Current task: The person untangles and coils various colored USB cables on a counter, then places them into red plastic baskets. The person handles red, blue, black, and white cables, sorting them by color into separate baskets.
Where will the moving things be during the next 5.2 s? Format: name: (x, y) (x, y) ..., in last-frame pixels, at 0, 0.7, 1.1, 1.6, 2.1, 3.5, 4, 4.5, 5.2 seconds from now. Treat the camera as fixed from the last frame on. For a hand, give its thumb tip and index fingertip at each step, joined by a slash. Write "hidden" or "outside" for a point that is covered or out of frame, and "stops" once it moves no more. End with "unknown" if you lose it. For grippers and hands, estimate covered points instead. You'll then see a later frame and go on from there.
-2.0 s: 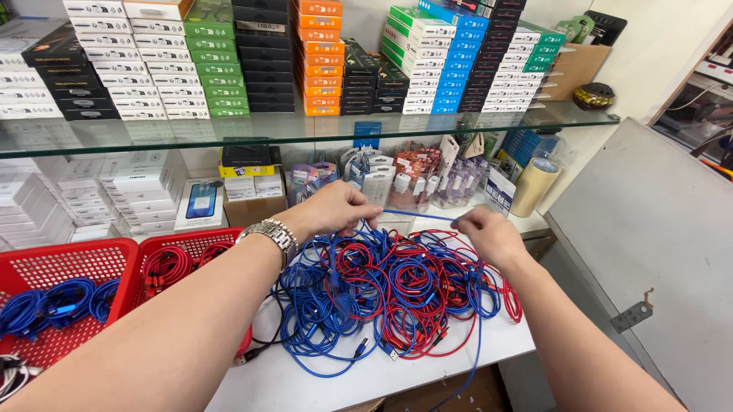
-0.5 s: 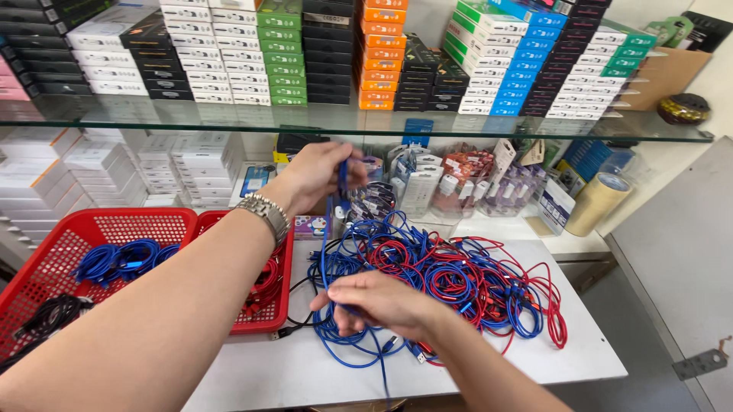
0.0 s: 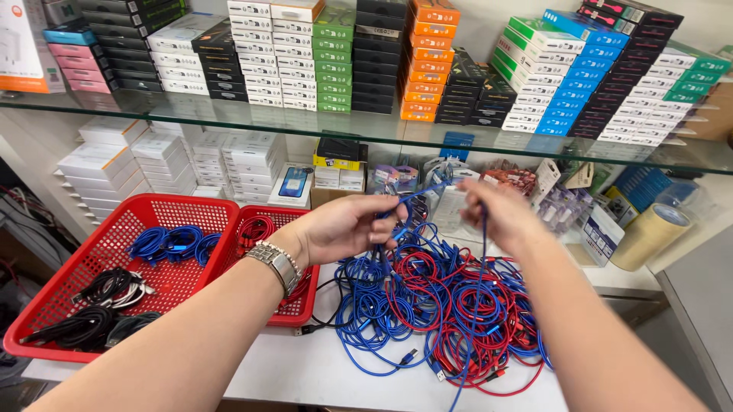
blue USB cable: (399, 223) (412, 219) (396, 207) (435, 229) (401, 239) (386, 211) (399, 223) (384, 231) (404, 244)
left hand: (398, 197)/(405, 219) (402, 204)/(412, 230) (388, 160)/(400, 173) (432, 184)/(438, 206) (409, 224)/(402, 247) (384, 176)/(397, 185) (404, 211)/(401, 228) (380, 196)/(382, 206) (419, 208)/(415, 221)
right hand: (463, 184)/(462, 193) (462, 193)/(453, 199) (389, 268)/(369, 282) (462, 222)/(457, 229) (448, 234)/(440, 242) (407, 235)/(392, 235) (407, 228)/(413, 230) (409, 224)/(402, 223) (415, 232)/(405, 226)

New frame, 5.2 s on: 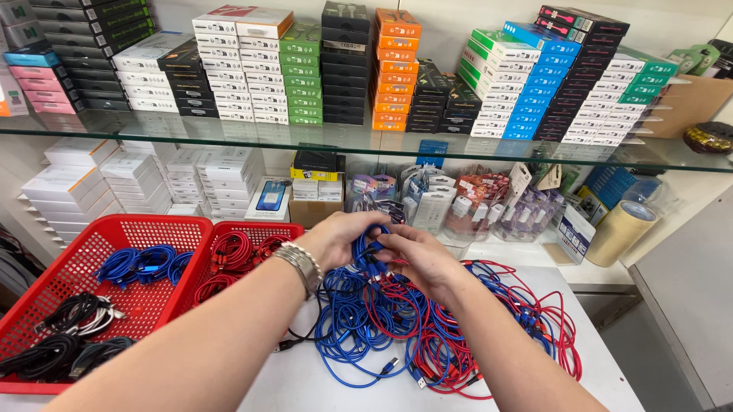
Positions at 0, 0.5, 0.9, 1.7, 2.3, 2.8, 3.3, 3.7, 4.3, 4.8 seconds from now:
blue USB cable: (369, 250) (369, 243) (385, 233) (353, 246) (231, 232) (182, 254) (196, 246) (187, 260) stops
left hand: (385, 214)/(383, 227) (346, 192)/(361, 217) (366, 210)/(380, 223) (341, 227)/(343, 235) (191, 225)/(195, 227) (151, 254)/(158, 256) (167, 230)/(166, 231) (264, 204)/(268, 204) (380, 240)/(379, 246) (412, 314)/(404, 319)
right hand: (381, 237)/(373, 233) (370, 238)/(371, 234) (397, 223)/(397, 223) (365, 245)/(363, 241) (241, 225)/(239, 219) (177, 233)/(172, 224) (180, 227)/(183, 216) (283, 220)/(286, 215) (421, 314)/(441, 330) (491, 205)/(484, 215)

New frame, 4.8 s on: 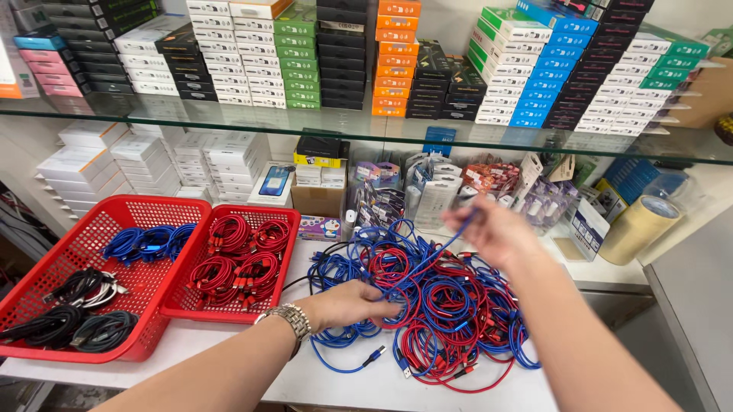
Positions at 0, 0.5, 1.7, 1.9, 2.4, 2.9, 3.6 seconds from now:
blue USB cable: (433, 254) (420, 223) (380, 233) (386, 236) (371, 255) (366, 272) (395, 241)
left hand: (391, 306)/(384, 310) (384, 210)/(392, 205) (353, 240)/(356, 235) (354, 241)/(356, 244) (364, 253)/(374, 247) (348, 247)/(361, 249) (351, 232)/(358, 230)
right hand: (481, 196)/(474, 207) (478, 252)/(496, 251) (417, 207)/(401, 213) (409, 233)/(396, 238) (385, 258)/(373, 275) (365, 240)/(361, 246) (450, 243)/(439, 246)

